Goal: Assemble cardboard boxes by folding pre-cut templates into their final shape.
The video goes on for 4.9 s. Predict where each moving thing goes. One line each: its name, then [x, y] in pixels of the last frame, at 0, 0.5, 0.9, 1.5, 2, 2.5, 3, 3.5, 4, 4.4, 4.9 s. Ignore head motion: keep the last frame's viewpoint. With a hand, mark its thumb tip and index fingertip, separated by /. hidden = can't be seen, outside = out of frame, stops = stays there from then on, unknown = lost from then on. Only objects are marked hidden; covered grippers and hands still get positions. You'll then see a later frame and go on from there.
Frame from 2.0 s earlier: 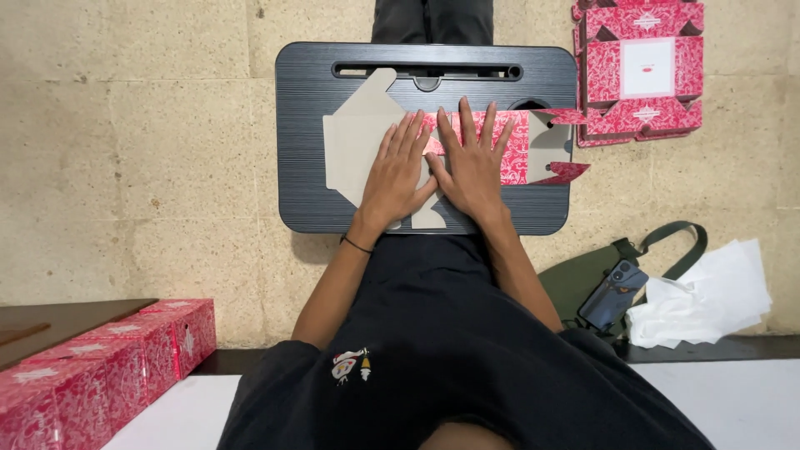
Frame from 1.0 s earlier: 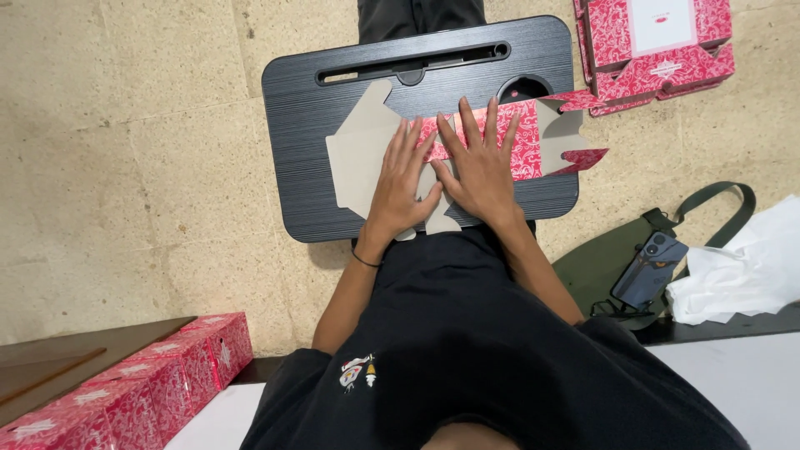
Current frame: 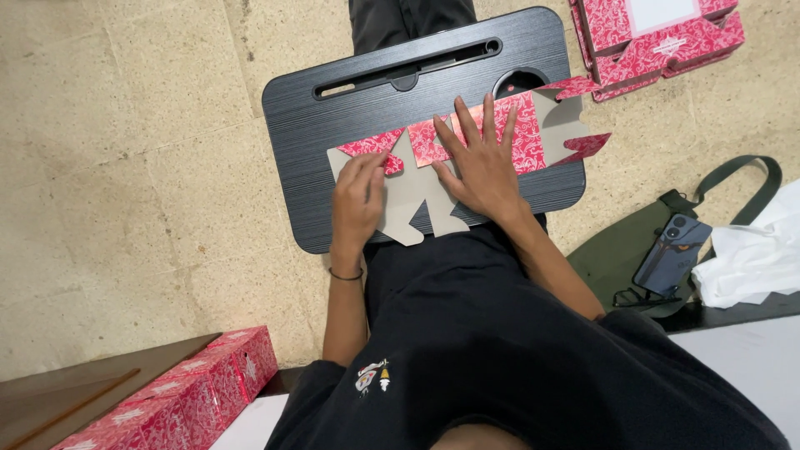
left hand: [379, 171]/[387, 152] [397, 176]/[394, 138] [395, 174]/[391, 138] [405, 165]/[396, 126] [383, 190]/[380, 151] [402, 252]/[379, 162] [385, 184]/[378, 160] [408, 191]/[381, 164] [374, 207]/[377, 170] [372, 206]/[373, 163] [443, 235]/[405, 169]
right hand: [431, 162]/[430, 118] [433, 162]/[433, 119] [430, 164]/[429, 121] [426, 163]/[429, 117] [430, 165]/[431, 119] [431, 166]/[433, 122] [428, 167]/[430, 121] [396, 204]/[432, 118] [402, 205]/[431, 119] [410, 205]/[434, 120] [425, 169]/[414, 133]

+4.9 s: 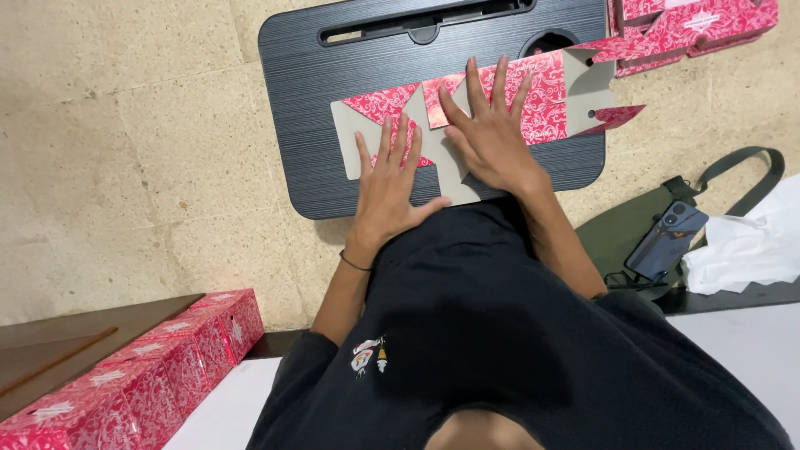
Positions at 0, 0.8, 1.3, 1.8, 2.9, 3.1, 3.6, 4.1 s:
left hand: [453, 201]/[420, 126] [438, 169]/[429, 125] [442, 145]/[439, 113] [448, 151]/[438, 117] [390, 153]/[378, 147] [392, 149]/[326, 120] [388, 149]/[351, 120] [342, 128]/[352, 121]
right hand: [444, 128]/[436, 86] [496, 136]/[450, 96] [464, 137]/[455, 130] [452, 155]/[470, 136] [451, 139]/[454, 114] stops

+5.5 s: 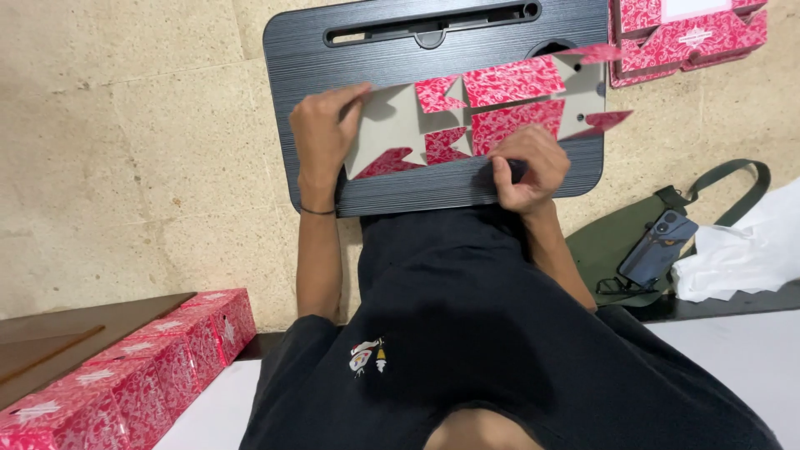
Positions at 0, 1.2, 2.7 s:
pink patterned cardboard box template: [478, 114] [390, 63] [474, 107]
left hand: [362, 96]/[369, 84] [434, 185]/[419, 136] [356, 154]/[355, 119]
right hand: [497, 155]/[494, 161] [451, 154]/[449, 150] [580, 120]/[588, 92]

